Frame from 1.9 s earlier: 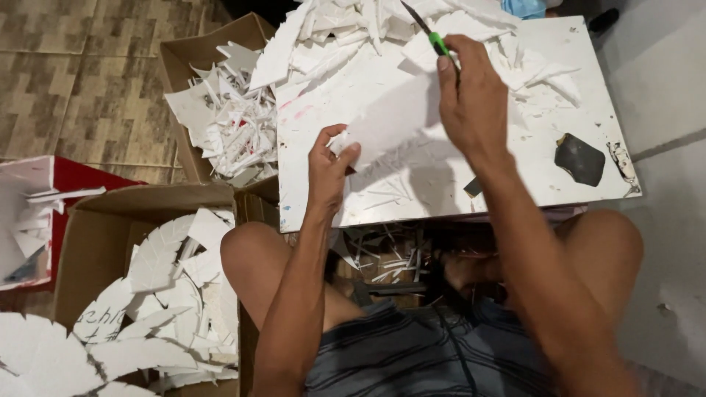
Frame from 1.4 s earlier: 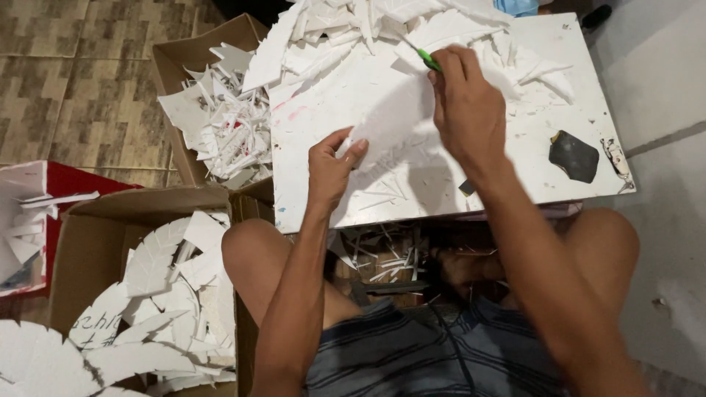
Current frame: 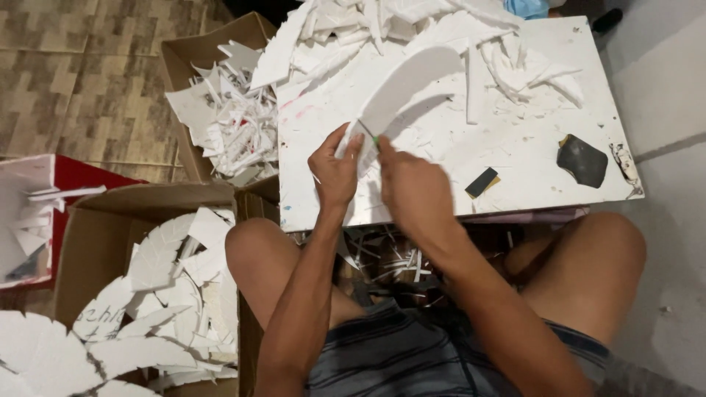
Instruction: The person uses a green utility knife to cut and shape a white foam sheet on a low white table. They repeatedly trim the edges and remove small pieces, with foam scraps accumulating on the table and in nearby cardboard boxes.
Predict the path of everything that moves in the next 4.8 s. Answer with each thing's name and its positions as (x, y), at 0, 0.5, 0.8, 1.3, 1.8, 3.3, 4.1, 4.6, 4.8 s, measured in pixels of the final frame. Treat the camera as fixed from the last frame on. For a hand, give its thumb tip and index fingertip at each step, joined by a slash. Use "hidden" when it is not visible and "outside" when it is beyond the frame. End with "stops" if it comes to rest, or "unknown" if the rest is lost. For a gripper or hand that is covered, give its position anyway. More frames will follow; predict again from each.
green utility knife: (377, 141) (378, 132) (381, 135) (382, 148) (384, 143) (414, 115) (439, 140) (419, 139) (396, 136)
curved white foam piece: (395, 85) (404, 87) (404, 92) (404, 91) (410, 94) (420, 98) (391, 143) (361, 132) (349, 128)
left hand: (359, 136)/(351, 124) (364, 138)/(355, 125) (365, 137)/(356, 125) (365, 138)/(357, 126) (364, 140)/(357, 128) (363, 140)/(354, 123) (318, 125)/(315, 119) (350, 145)/(347, 141) (354, 143)/(346, 135)
right hand: (382, 171)/(377, 142) (385, 146)/(383, 133) (388, 150)/(387, 136) (394, 163)/(388, 146) (393, 154)/(380, 142) (419, 129)/(417, 114) (435, 150)/(434, 134) (426, 156)/(418, 141) (403, 152)/(396, 138)

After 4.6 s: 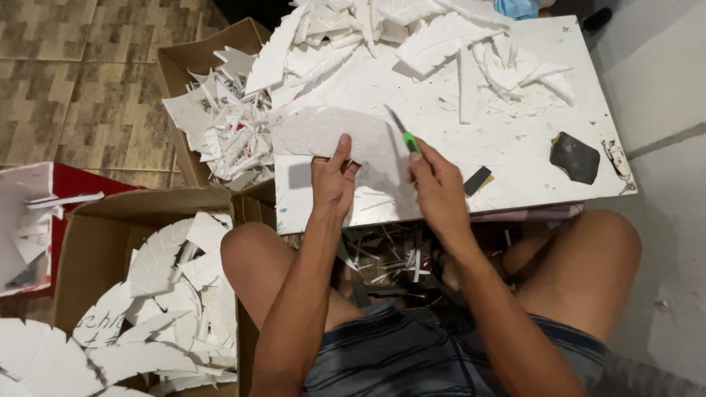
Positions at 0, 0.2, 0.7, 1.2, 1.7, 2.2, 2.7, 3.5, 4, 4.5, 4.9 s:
green utility knife: (409, 140) (386, 138) (371, 135) (376, 115) (346, 120) (350, 123) (365, 131) (368, 129) (374, 133) (402, 153) (348, 135)
curved white foam piece: (355, 135) (343, 131) (338, 128) (340, 130) (327, 131) (330, 130) (334, 130) (334, 129) (329, 129) (341, 123) (352, 120)
left hand: (345, 148)/(341, 143) (348, 145)/(340, 138) (338, 144)/(330, 139) (339, 141)/(332, 144) (344, 143)/(337, 154) (340, 141)/(333, 154) (340, 141)/(334, 155) (342, 142)/(335, 151) (331, 144)/(322, 145) (324, 142)/(322, 142) (331, 135)/(336, 154)
right hand: (416, 157)/(408, 143) (393, 154)/(387, 140) (372, 156)/(371, 138) (384, 142)/(380, 115) (367, 143)/(353, 118) (373, 152)/(359, 123) (384, 157)/(371, 130) (388, 154)/(375, 128) (393, 157)/(380, 130) (408, 172)/(402, 158) (353, 151)/(349, 134)

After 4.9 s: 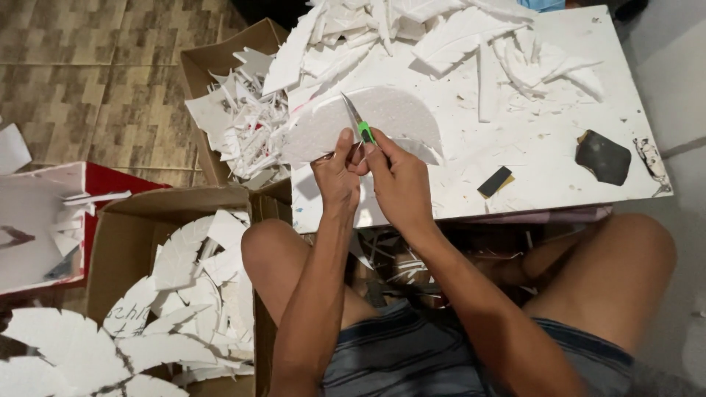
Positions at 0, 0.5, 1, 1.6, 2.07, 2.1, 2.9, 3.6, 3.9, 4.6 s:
green utility knife: (365, 131) (343, 122) (345, 118) (336, 115) (381, 106) (380, 107) (339, 121) (339, 114) (337, 118) (398, 65)
curved white foam piece: (370, 116) (363, 110) (359, 106) (353, 107) (353, 114) (353, 114) (353, 108) (356, 109) (354, 110) (351, 116)
left hand: (348, 132)/(354, 151) (359, 140)/(356, 134) (345, 143)/(339, 141) (352, 146)/(354, 158) (340, 136)/(343, 142) (340, 137)/(341, 140) (349, 142)/(347, 143) (337, 138)/(346, 154) (338, 138)/(343, 149) (340, 132)/(339, 153)
right hand: (371, 147)/(367, 130) (343, 141)/(341, 129) (350, 145)/(352, 117) (337, 138)/(340, 117) (387, 122)/(386, 106) (388, 125)/(386, 110) (339, 154)/(346, 129) (349, 130)/(343, 113) (343, 132)/(339, 118) (404, 83)/(401, 61)

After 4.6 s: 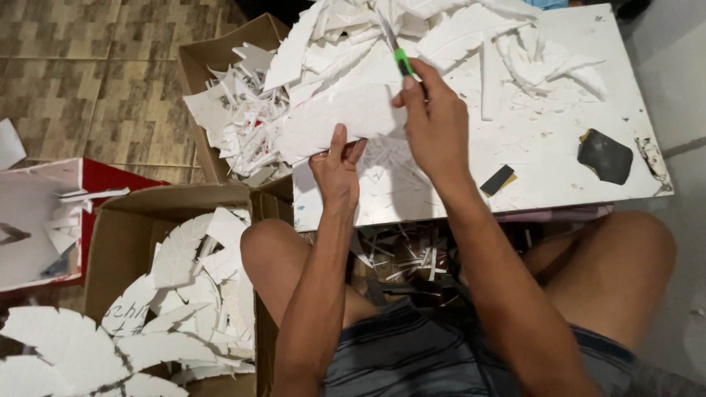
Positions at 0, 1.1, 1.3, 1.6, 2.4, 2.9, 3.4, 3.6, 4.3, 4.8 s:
green utility knife: (403, 61) (406, 120) (393, 129) (387, 124) (387, 136) (391, 147) (401, 126) (386, 131) (393, 120) (400, 127)
curved white foam piece: (353, 112) (411, 85) (413, 84) (414, 86) (413, 86) (417, 91) (424, 85) (416, 90) (410, 88) (419, 86)
left hand: (342, 128)/(341, 150) (377, 135)/(366, 122) (372, 134)/(362, 120) (372, 136)/(363, 120) (369, 135)/(361, 119) (374, 137)/(366, 123) stops
right hand: (409, 79)/(405, 57) (414, 141)/(408, 117) (401, 145)/(396, 127) (395, 138)/(391, 121) (397, 159)/(393, 136) (400, 168)/(395, 150) (407, 154)/(402, 129) (394, 161)/(389, 131) (407, 144)/(402, 119) (409, 141)/(405, 125)

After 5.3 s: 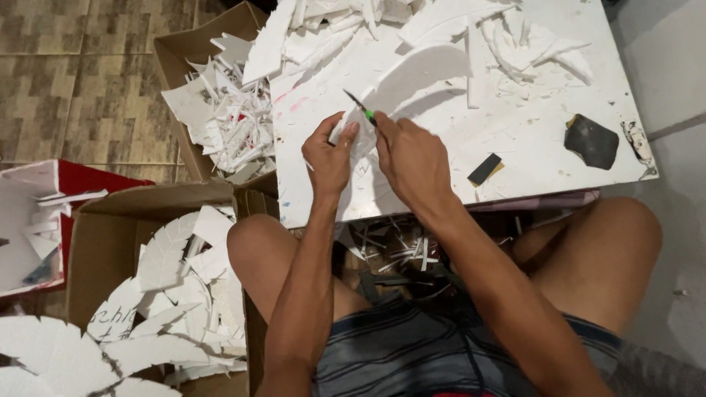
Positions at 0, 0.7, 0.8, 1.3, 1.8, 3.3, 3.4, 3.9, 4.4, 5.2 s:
green utility knife: (371, 115) (382, 110) (367, 119) (363, 132) (383, 105) (381, 117) (382, 128) (455, 111) (439, 116) (389, 131)
curved white foam piece: (397, 77) (386, 66) (386, 64) (380, 70) (383, 73) (396, 74) (395, 76) (450, 78) (435, 91) (419, 92)
left hand: (355, 124)/(347, 112) (351, 122)/(343, 113) (351, 121)/(343, 111) (345, 121)/(338, 112) (343, 124)/(336, 114) (353, 122)/(346, 110) (350, 121)/(343, 110) (386, 135)/(377, 115) (385, 143)/(377, 125) (371, 136)/(366, 121)
right hand: (379, 135)/(375, 121) (388, 142)/(386, 111) (378, 148)/(371, 119) (375, 159)/(367, 131) (395, 129)/(389, 114) (392, 128)/(389, 121) (391, 140)/(388, 133) (434, 125)/(440, 114) (421, 136)/(426, 127) (395, 142)/(397, 134)

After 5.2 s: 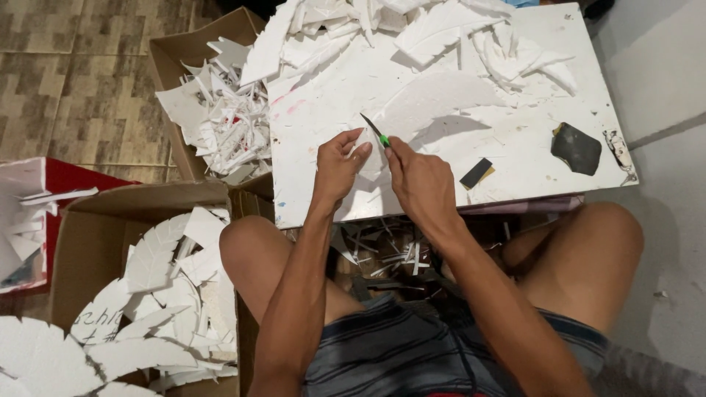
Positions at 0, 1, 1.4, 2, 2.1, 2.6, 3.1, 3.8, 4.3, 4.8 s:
green utility knife: (384, 140) (406, 130) (418, 133) (412, 141) (410, 135) (400, 140) (387, 137) (388, 137) (386, 141) (436, 120)
curved white foam piece: (413, 103) (404, 99) (432, 97) (400, 116) (402, 115) (399, 117) (400, 117) (396, 112) (393, 121) (399, 115)
left hand: (365, 144)/(360, 130) (359, 143)/(347, 116) (365, 139)/(374, 137) (373, 142)/(368, 130) (375, 142)/(370, 129) (373, 142)/(369, 130) (373, 142)/(371, 129) (367, 139)/(364, 128) (376, 144)/(374, 130) (366, 143)/(363, 124)
right hand: (390, 151)/(391, 142) (411, 145)/(408, 133) (408, 152)/(411, 138) (415, 156)/(414, 147) (413, 150)/(414, 139) (407, 156)/(403, 139) (394, 151)/(393, 136) (395, 163)/(392, 136) (391, 167)/(389, 137) (442, 138)/(437, 127)

